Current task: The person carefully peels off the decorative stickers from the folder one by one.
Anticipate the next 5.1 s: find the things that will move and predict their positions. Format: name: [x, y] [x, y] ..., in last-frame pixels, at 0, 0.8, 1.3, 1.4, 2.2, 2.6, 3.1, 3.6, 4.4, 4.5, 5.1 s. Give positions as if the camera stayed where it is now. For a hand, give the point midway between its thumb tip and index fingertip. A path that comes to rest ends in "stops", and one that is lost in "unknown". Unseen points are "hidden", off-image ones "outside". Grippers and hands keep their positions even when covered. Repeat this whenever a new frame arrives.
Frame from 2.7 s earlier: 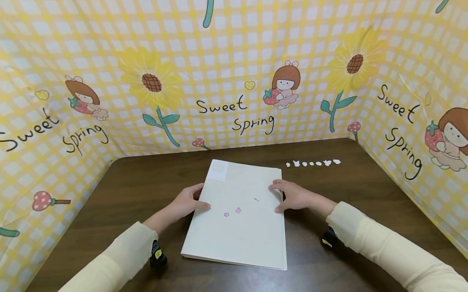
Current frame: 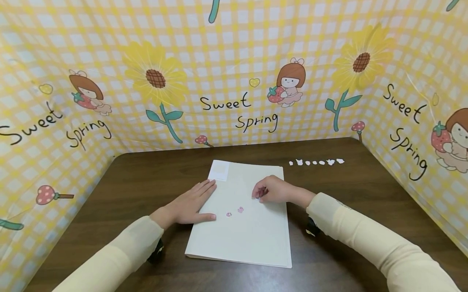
small narrow sticker: [258, 198] [259, 199] [259, 201] [259, 201] [267, 195] [276, 186] [288, 178] [301, 174] stops
right hand: [249, 199] [250, 200] [250, 201] [250, 201] [260, 194] [269, 185] [280, 178] [292, 172] stops

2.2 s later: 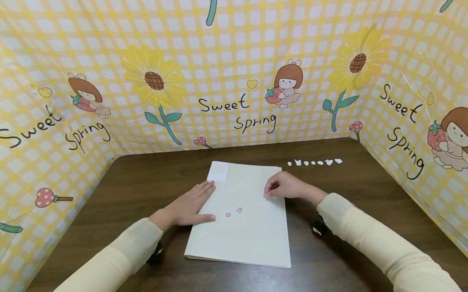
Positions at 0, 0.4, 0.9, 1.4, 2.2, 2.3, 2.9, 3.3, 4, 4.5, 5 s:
small narrow sticker: [265, 195] [275, 186] [287, 179] [300, 174] stops
right hand: [259, 194] [268, 186] [279, 178] [290, 173] [290, 174] [290, 174] [290, 173] [291, 172] [269, 181] [244, 199] [233, 209]

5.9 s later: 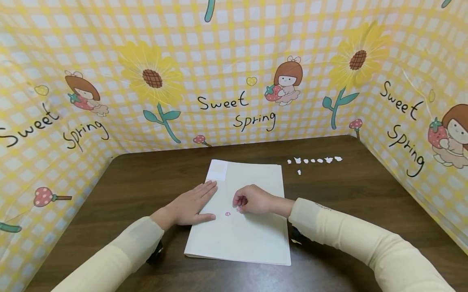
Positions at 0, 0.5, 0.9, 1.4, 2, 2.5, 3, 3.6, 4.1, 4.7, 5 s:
larger pink sticker: [238, 209] [238, 209] [237, 209] [238, 209] [241, 210] [249, 202] [266, 187] [290, 173] [305, 168] [306, 172] [307, 172]
right hand: [229, 208] [229, 208] [230, 209] [231, 208] [234, 208] [243, 200] [258, 185] [282, 172] [297, 167] [298, 171] [298, 172]

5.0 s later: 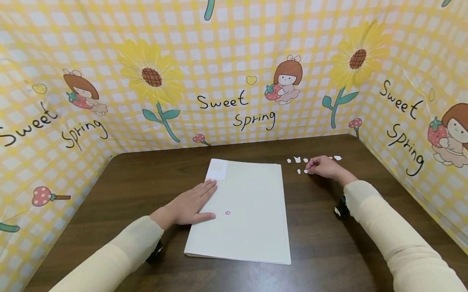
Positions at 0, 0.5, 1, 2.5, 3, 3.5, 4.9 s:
right hand: [298, 171] [298, 171] [299, 171] [238, 195] [222, 209] [220, 212] [220, 214]

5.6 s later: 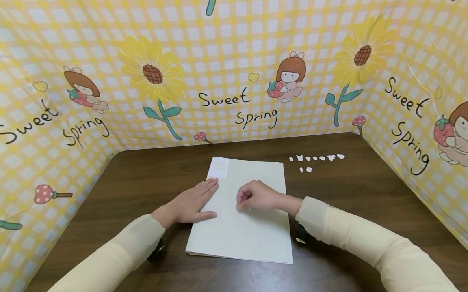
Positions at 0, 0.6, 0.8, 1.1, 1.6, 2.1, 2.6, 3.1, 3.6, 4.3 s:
small round pink sticker: [238, 208] [264, 186] [271, 180] [284, 173] [306, 164] [318, 166] [317, 169] [317, 170] [317, 169] hidden
right hand: [232, 205] [254, 184] [262, 179] [275, 171] [297, 164] [307, 164] [307, 168] stops

